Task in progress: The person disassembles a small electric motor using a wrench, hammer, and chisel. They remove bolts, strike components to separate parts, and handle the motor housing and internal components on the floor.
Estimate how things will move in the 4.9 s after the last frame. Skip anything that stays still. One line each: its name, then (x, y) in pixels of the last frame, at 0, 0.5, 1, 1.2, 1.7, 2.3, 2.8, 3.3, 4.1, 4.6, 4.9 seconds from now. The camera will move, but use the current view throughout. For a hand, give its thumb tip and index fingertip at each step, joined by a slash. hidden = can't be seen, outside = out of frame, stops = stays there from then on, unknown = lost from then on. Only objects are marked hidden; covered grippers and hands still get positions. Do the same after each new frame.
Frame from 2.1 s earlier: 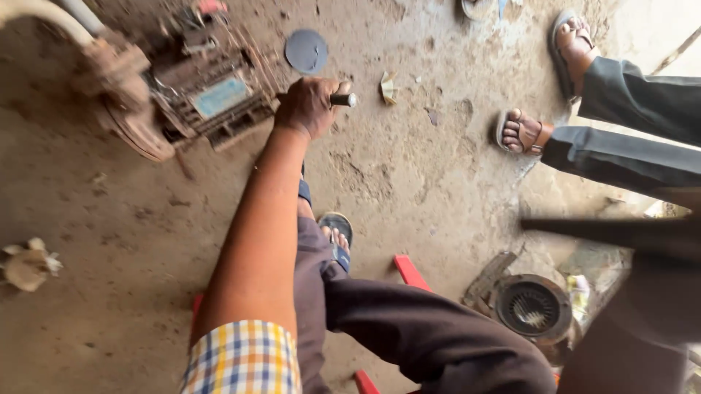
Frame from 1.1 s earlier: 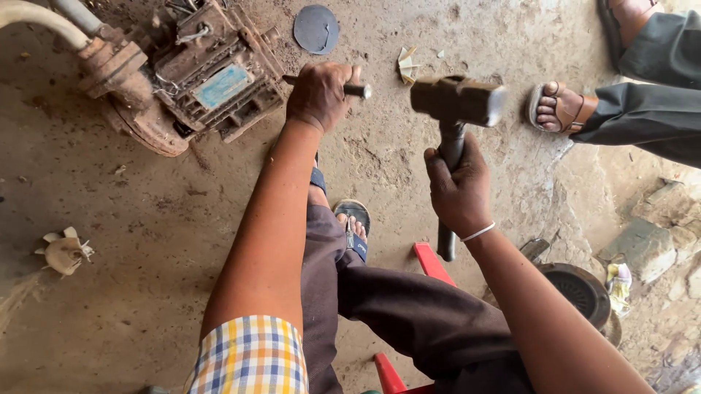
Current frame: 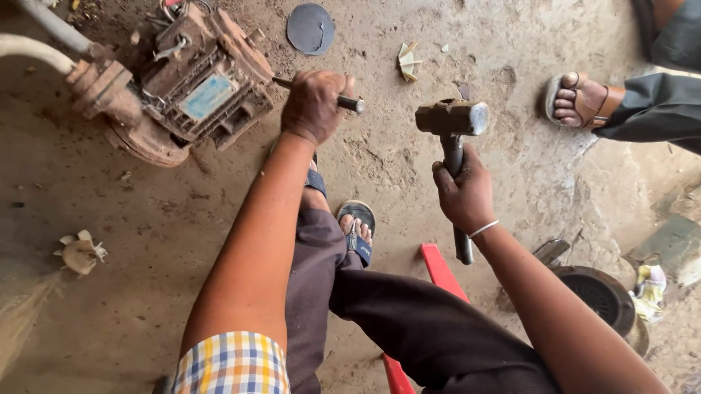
small sledge hammer: (452, 148) (690, 210) (402, 186) (410, 156) (401, 148) (396, 194) (399, 180) (413, 153) stops
steel chisel: (319, 94) (316, 82) (328, 149) (312, 174) (186, 217) hidden hidden hidden hidden hidden hidden
ribbed motor housing with blue label: (206, 85) (206, 85) (206, 85) (206, 85) (206, 85) (206, 85) (206, 85) (213, 83) (263, 106) (275, 108) (278, 112)
rusty pump head with pipes and rotor: (123, 109) (123, 109) (123, 109) (123, 109) (123, 109) (123, 109) (123, 109) (132, 109) (252, 180) (265, 176) (274, 181)
left hand: (366, 67)/(351, 88) (355, 47)/(338, 70) (354, 146)/(362, 144) (327, 174)/(322, 164) (204, 215)/(190, 207) unknown
right hand: (437, 163)/(450, 162) (585, 152)/(594, 138) (394, 186)/(400, 165) (412, 168)/(420, 148) (418, 234)/(410, 204) (414, 377)/(413, 337) (434, 352)/(431, 318) (257, 310)/(253, 279) (270, 193)/(284, 189) (290, 193)/(303, 228) (297, 211)/(336, 198)

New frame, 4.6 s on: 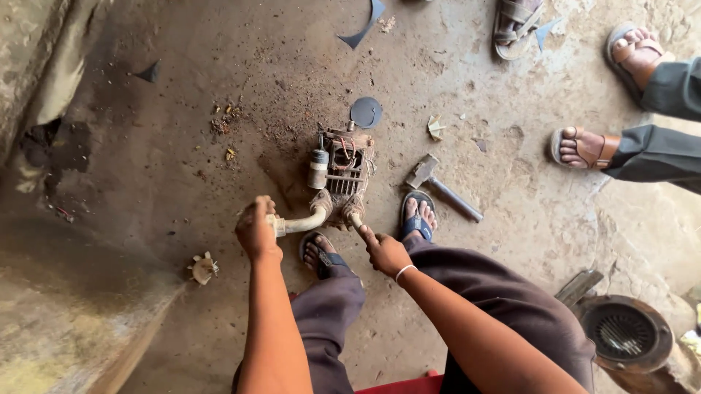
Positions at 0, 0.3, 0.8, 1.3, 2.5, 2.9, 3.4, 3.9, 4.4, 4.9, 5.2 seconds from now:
ribbed motor housing with blue label: (344, 164) (347, 168) (361, 219) (354, 218) (369, 191) (361, 191) (364, 192) (369, 191) (368, 189) (362, 204) (356, 217)
rusty pump head with pipes and rotor: (337, 210) (344, 213) (367, 253) (363, 253) (368, 220) (360, 222) (343, 224) (363, 223) (361, 218) (389, 202) (434, 239)
left hand: (257, 192)/(262, 196) (249, 194)/(264, 196) (290, 198)/(276, 192) (335, 219)/(301, 196) (336, 187)/(319, 201) (311, 194)/(304, 212) (299, 194)/(291, 212) (313, 172)/(310, 169) (321, 214)/(301, 220) (340, 206)/(318, 215) (340, 277)/(315, 260)
right hand: (358, 219)/(364, 246) (362, 232)/(388, 225) (387, 211)/(394, 206) (361, 205)/(353, 195) (400, 180)/(409, 197) (396, 188)/(380, 197) (374, 188)/(382, 195) (384, 203)/(386, 203) (380, 194)/(379, 192) (427, 176)/(415, 182) (502, 239)/(472, 221)

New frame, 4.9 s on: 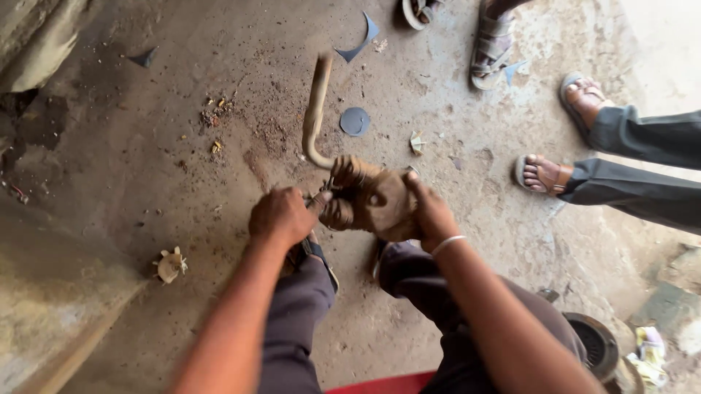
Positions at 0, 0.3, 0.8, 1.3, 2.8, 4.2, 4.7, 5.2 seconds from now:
rusty pump head with pipes and rotor: (372, 200) (416, 229) (343, 187) (371, 175) (351, 196) (280, 208) (184, 199) (198, 200)
left hand: (328, 196)/(304, 205) (329, 251)/(303, 238) (294, 175)/(280, 192) (322, 168)/(312, 177) (289, 194)/(292, 176) (231, 233)/(241, 197) (148, 236)/(140, 217) (196, 250)/(175, 223)
right hand: (412, 171)/(399, 181) (481, 221)/(453, 209) (377, 155)/(371, 162) (392, 145)/(377, 154) (388, 163)/(362, 184) (363, 255)/(372, 232) (345, 323)/(343, 308) (345, 322)/(332, 308)

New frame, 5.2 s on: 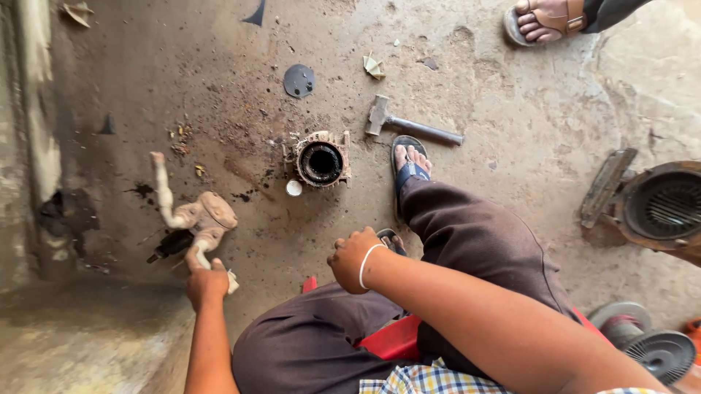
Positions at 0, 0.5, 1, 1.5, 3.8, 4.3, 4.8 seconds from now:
rusty pump head with pipes and rotor: (206, 218) (222, 248) stops
left hand: (216, 259)/(190, 245) (237, 307)/(216, 296) (248, 373)/(234, 370) outside (265, 335)/(291, 292) (230, 367)/(277, 322) (251, 287)/(269, 252)
right hand: (349, 274)/(339, 265) (342, 280)/(335, 272) (351, 264)/(347, 259) (319, 117)/(326, 88) unknown

